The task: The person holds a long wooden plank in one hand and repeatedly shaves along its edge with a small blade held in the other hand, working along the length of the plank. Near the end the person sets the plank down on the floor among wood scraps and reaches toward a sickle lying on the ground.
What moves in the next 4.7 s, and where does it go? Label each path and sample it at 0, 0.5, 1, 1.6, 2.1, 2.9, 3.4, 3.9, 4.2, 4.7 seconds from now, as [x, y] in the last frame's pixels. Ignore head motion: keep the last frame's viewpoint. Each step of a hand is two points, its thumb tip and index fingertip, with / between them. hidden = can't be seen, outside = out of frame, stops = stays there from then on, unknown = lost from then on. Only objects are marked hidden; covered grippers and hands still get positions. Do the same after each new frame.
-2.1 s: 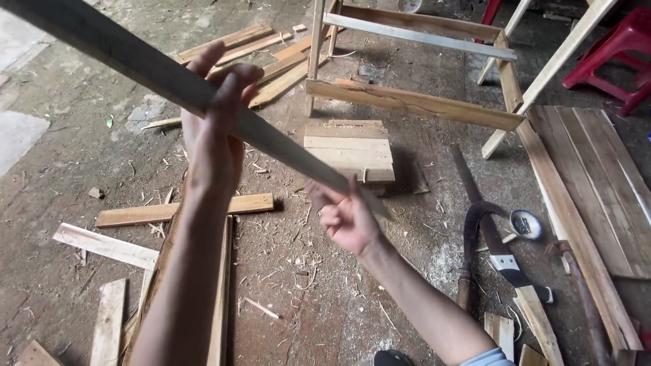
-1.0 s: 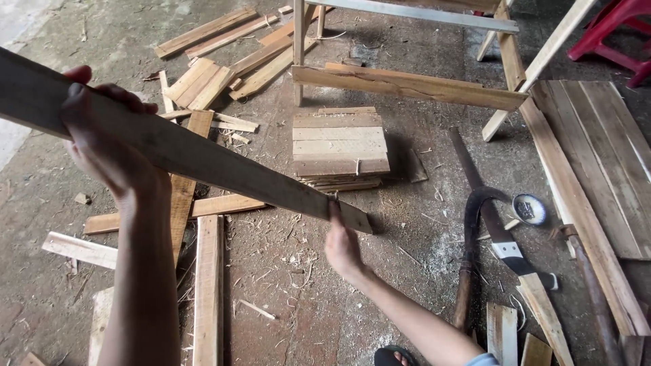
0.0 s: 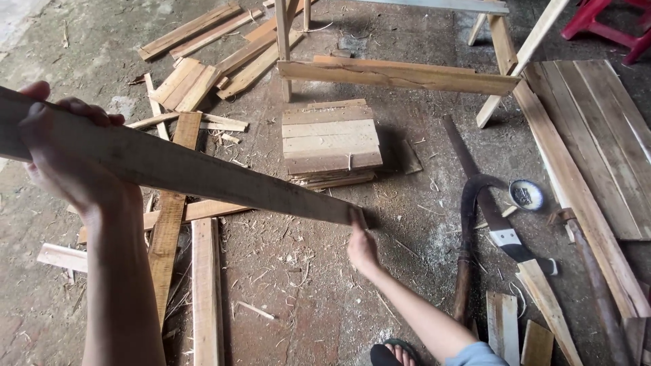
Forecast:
long wooden plank: [168, 166] [167, 169] [162, 166] [157, 165] [165, 154] [161, 154] [162, 140] stops
small blade: [358, 215] [362, 214] [355, 211] [328, 187] [348, 196] [325, 182] [251, 141] [241, 116] [323, 186] [304, 169]
left hand: [51, 108]/[41, 85] [48, 110]/[36, 88] [57, 114]/[34, 86] [58, 114]/[47, 77] [60, 104]/[55, 66] [61, 94]/[52, 60] [113, 91]/[95, 28] [128, 76]/[128, 13] [110, 79]/[95, 29] [107, 88]/[107, 30]
right hand: [350, 224]/[350, 199] [359, 224]/[355, 202] [354, 230]/[354, 201] [317, 204]/[324, 183] [346, 214]/[346, 189] [324, 205]/[323, 179] [272, 185]/[260, 146] [280, 172]/[261, 128] [330, 196]/[322, 171] [318, 194]/[306, 160]

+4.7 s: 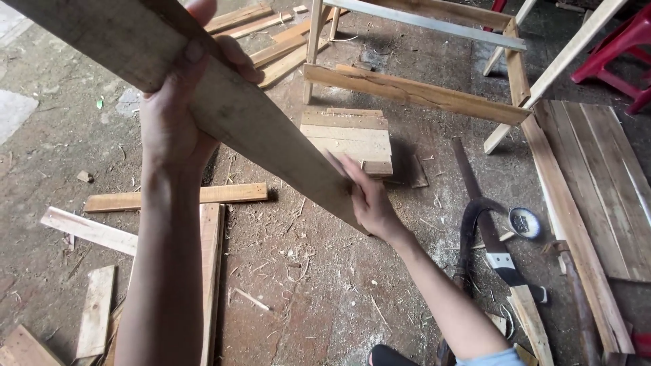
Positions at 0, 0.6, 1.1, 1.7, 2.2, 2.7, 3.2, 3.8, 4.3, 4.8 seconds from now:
long wooden plank: [232, 110] [212, 106] [224, 99] [215, 100] [229, 109] [221, 108] [227, 110] [216, 115] [219, 114] [206, 120]
small blade: [336, 164] [309, 140] [324, 144] [355, 173] [345, 178] [368, 201] [352, 186] [378, 218] [279, 156] [278, 163]
left hand: [203, 59]/[210, 10] [179, 55]/[188, 18] [194, 48]/[198, 26] [181, 45]/[182, 22] [198, 56]/[206, 11] [187, 48]/[191, 4] [198, 53]/[198, 19] [159, 38]/outside [175, 69]/[161, 12] [156, 84]/[149, 27]
right hand: [346, 188]/[339, 155] [323, 180]/[320, 143] [343, 181]/[337, 142] [361, 207]/[366, 165] [356, 206]/[356, 169] [368, 207]/[368, 181] [355, 197]/[351, 175] [371, 217]/[368, 207] [306, 200]/[293, 158] [286, 203]/[285, 165]

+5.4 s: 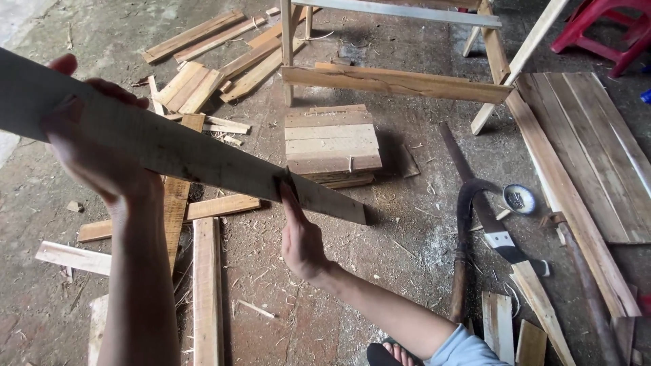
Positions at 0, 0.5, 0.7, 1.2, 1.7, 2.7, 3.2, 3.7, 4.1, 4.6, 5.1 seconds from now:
long wooden plank: [173, 148] [186, 149] [185, 156] [190, 159] [186, 163] [195, 148] [183, 144] [190, 140] [191, 136] [174, 128] [150, 125]
small blade: [285, 181] [311, 193] [336, 200] [321, 186] [342, 192] [305, 158] [315, 161] [334, 171] [364, 190] [327, 164] [324, 168]
left hand: [77, 105]/[72, 59] [70, 94]/[73, 52] [67, 104]/[68, 67] [67, 114]/[97, 94] [52, 118]/[81, 96] [51, 89]/[90, 47] [47, 90]/[115, 58] [69, 84]/[138, 54] [97, 83]/[151, 61] [74, 64]/[156, 46] [49, 65]/[105, 40]
right hand: [291, 218]/[285, 185] [318, 220]/[317, 185] [334, 219]/[327, 192] [323, 212]/[321, 185] [344, 220]/[343, 192] [320, 192]/[317, 165] [323, 202]/[319, 160] [341, 208]/[345, 166] [361, 206]/[368, 182] [323, 190]/[325, 157] [323, 191]/[325, 161]

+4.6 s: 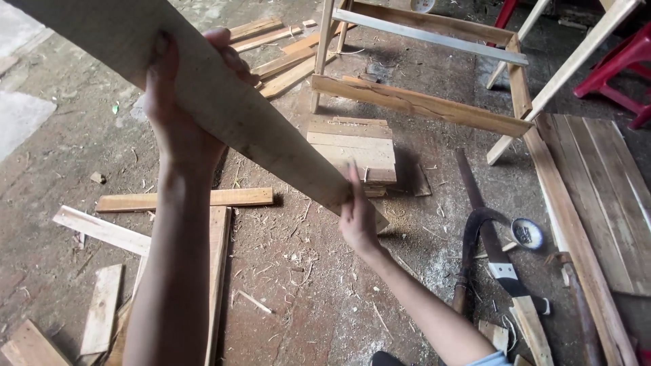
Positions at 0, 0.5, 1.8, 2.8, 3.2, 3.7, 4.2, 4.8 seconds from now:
long wooden plank: [234, 114] [212, 108] [216, 120] [197, 132] [200, 117] [204, 113] [210, 111] [205, 114]
small blade: [351, 168] [345, 172] [373, 212] [367, 223] [333, 197] [297, 168] [293, 167] [337, 201]
left hand: [169, 48]/[232, 42] [144, 47]/[190, 32] [132, 55]/[168, 44] [111, 67]/[140, 58] [121, 53]/[152, 46] [129, 53]/[165, 43] [140, 49]/[174, 41] [133, 50]/[161, 45]
right hand: [343, 191]/[351, 161] [341, 194]/[347, 165] [362, 232]/[369, 197] [363, 245]/[369, 212] [325, 220]/[328, 194] [294, 205]/[293, 175] [292, 200]/[297, 165] [330, 233]/[337, 197]

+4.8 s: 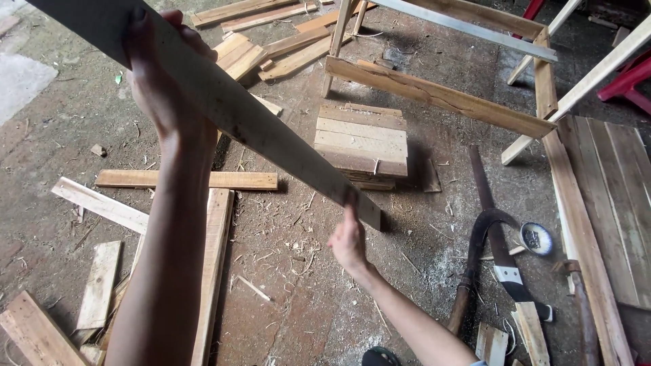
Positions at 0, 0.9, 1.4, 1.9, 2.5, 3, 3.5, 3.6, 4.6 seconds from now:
long wooden plank: [222, 100] [215, 117] [214, 117] [253, 99] [245, 107] [228, 119] [235, 117] [236, 119] [244, 120]
small blade: [350, 195] [372, 201] [365, 195] [318, 104] [345, 161] [355, 182] [357, 178] [365, 180] [364, 175]
left hand: [145, 23]/[176, 19] [123, 42]/[149, 35] [131, 43]/[158, 36] [184, 25]/[217, 10] [167, 29]/[200, 11] [136, 45]/[165, 26] [146, 43]/[178, 25] [150, 45]/[180, 26] [152, 50]/[194, 37]
right hand: [341, 228]/[351, 191] [363, 220]/[369, 192] [358, 216]/[361, 193] [308, 164]/[315, 117] [342, 198]/[344, 170] [351, 207]/[355, 181] [357, 207]/[361, 177] [362, 206]/[367, 183] [358, 225]/[369, 170]

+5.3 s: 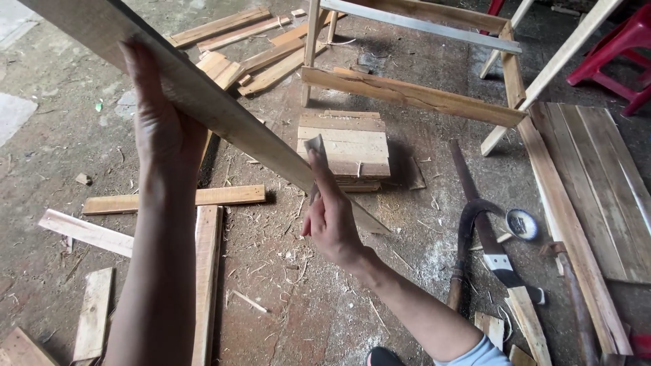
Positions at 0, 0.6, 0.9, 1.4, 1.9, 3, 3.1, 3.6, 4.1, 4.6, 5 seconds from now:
long wooden plank: [209, 104] [190, 126] [232, 115] [225, 113] [226, 115] [231, 147] [224, 151] [222, 163] [227, 159] stops
small blade: [314, 146] [365, 218] [345, 173] [362, 189] [369, 186] [395, 200] [376, 188] [383, 191] [403, 206] [381, 190] [346, 172]
left hand: [135, 55]/[177, 42] [99, 64]/[116, 50] [144, 70]/[190, 29] [203, 66]/[183, 25] [205, 73]/[183, 28] [154, 103]/[140, 60] [143, 111]/[130, 63] [126, 129]/[120, 87] [131, 128]/[132, 83] [131, 131]/[137, 85] [126, 124]/[137, 83]
right hand: [316, 191]/[322, 153] [359, 242]/[364, 211] [337, 201]/[345, 166] [354, 216]/[357, 184] [359, 208]/[367, 180] [393, 228]/[394, 196] [379, 221]/[378, 188] [379, 226]/[388, 190] [391, 232]/[401, 193] [373, 222]/[381, 188] [340, 211]/[349, 172]

